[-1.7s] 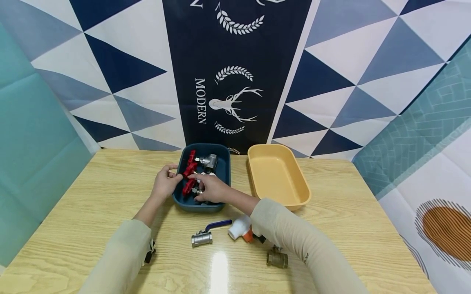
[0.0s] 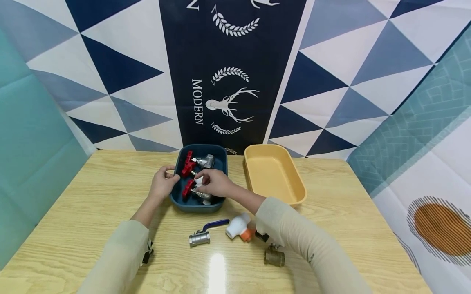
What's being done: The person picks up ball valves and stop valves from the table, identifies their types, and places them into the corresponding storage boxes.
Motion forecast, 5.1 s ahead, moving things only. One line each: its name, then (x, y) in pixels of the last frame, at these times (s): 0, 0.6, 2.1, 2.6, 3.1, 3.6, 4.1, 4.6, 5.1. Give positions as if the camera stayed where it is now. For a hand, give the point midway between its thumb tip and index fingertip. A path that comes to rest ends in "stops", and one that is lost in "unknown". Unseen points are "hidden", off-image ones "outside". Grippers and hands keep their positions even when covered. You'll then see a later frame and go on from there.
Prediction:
left hand: (184, 172) (184, 172) (185, 172) (183, 170) (180, 164) (188, 158) (197, 157) (209, 156) (224, 156)
right hand: (203, 185) (208, 183) (223, 178) (229, 179) (234, 179) (241, 176) (250, 174) (259, 174) (266, 175)

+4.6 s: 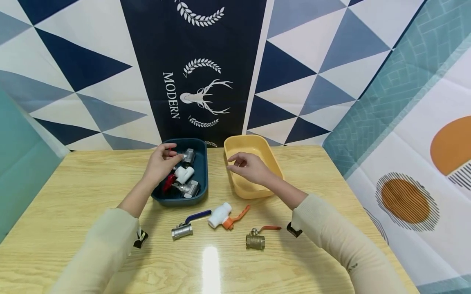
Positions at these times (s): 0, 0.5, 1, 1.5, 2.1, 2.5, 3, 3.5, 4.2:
left hand: (186, 150) (201, 149) (215, 153) (224, 155) (232, 156) (235, 159) (238, 162) stops
right hand: (236, 164) (243, 165) (249, 166) (252, 168) (257, 169) (258, 169) (261, 171) (263, 172) (265, 174)

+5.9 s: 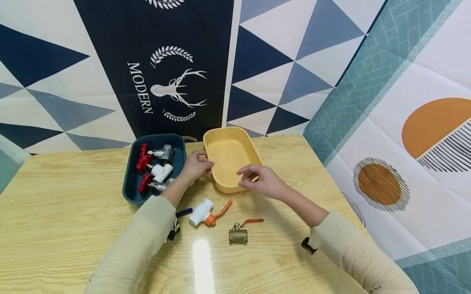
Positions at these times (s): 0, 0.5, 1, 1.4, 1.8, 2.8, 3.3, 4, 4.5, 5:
brass ball valve with red-orange lever: (238, 234) (238, 234) (238, 234) (238, 234) (238, 234) (238, 234) (238, 234) (238, 233) (238, 221) (240, 206)
right hand: (246, 180) (243, 188) (242, 198) (241, 207) (241, 219) (242, 232) (242, 235) (243, 234) (242, 223) (244, 209)

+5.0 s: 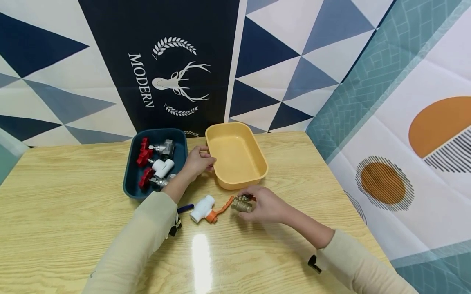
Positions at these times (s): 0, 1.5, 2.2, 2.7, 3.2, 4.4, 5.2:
brass ball valve with red-orange lever: (243, 203) (242, 171) (238, 162) (235, 156) (234, 153) (229, 144) (226, 141)
right hand: (246, 206) (247, 173) (244, 164) (242, 158) (241, 154) (235, 147) (232, 144)

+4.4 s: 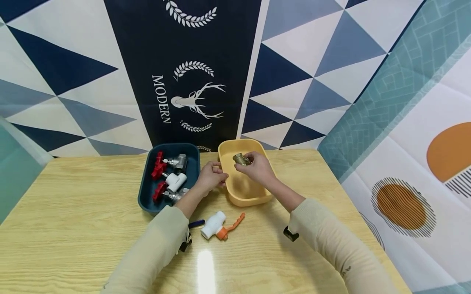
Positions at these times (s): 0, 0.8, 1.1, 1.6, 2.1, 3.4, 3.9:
brass ball valve with red-orange lever: (241, 159) (238, 156) (239, 156) (238, 154) (236, 152) (234, 152) (231, 152)
right hand: (248, 162) (244, 158) (245, 158) (245, 156) (243, 154) (241, 155) (239, 155)

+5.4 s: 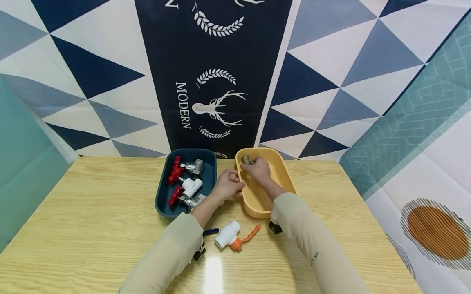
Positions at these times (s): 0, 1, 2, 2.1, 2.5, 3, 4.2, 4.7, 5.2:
right hand: (254, 164) (252, 166) (252, 169) (252, 169) (253, 169) (257, 165) (264, 167) (262, 168) (260, 173)

